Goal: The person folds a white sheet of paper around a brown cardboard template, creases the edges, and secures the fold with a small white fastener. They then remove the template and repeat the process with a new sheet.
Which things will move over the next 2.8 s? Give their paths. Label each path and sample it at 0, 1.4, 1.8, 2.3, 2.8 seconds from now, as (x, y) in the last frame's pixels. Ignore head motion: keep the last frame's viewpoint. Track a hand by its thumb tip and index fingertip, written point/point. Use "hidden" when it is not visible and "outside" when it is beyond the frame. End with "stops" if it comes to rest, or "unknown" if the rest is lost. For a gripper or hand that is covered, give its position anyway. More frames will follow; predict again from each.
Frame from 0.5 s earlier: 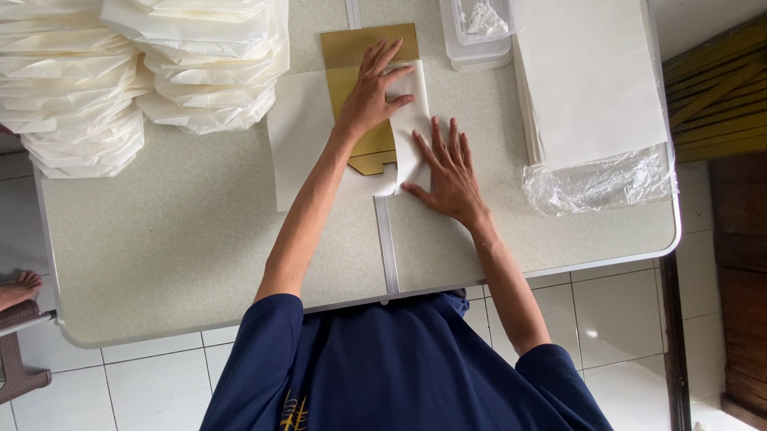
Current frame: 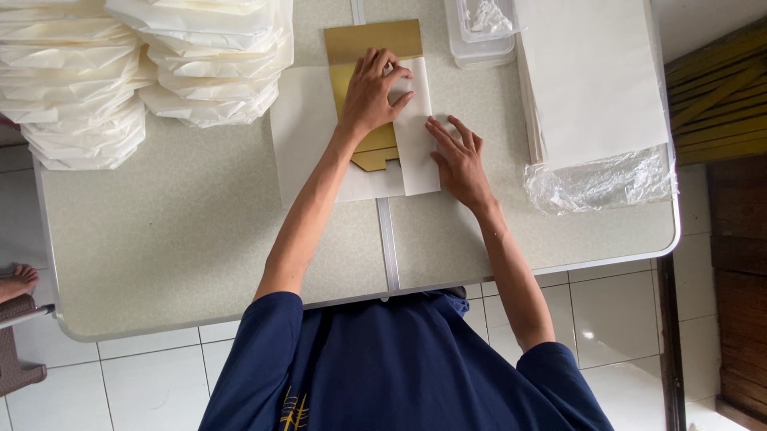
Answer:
left hand: (413, 94)/(406, 76) (386, 79)/(384, 68) (362, 118)/(355, 85) (368, 116)/(341, 80) (368, 123)/(342, 87)
right hand: (435, 153)/(429, 124) (418, 153)/(406, 134) (410, 135)/(406, 132) (421, 129)/(417, 102) (411, 135)/(407, 104)

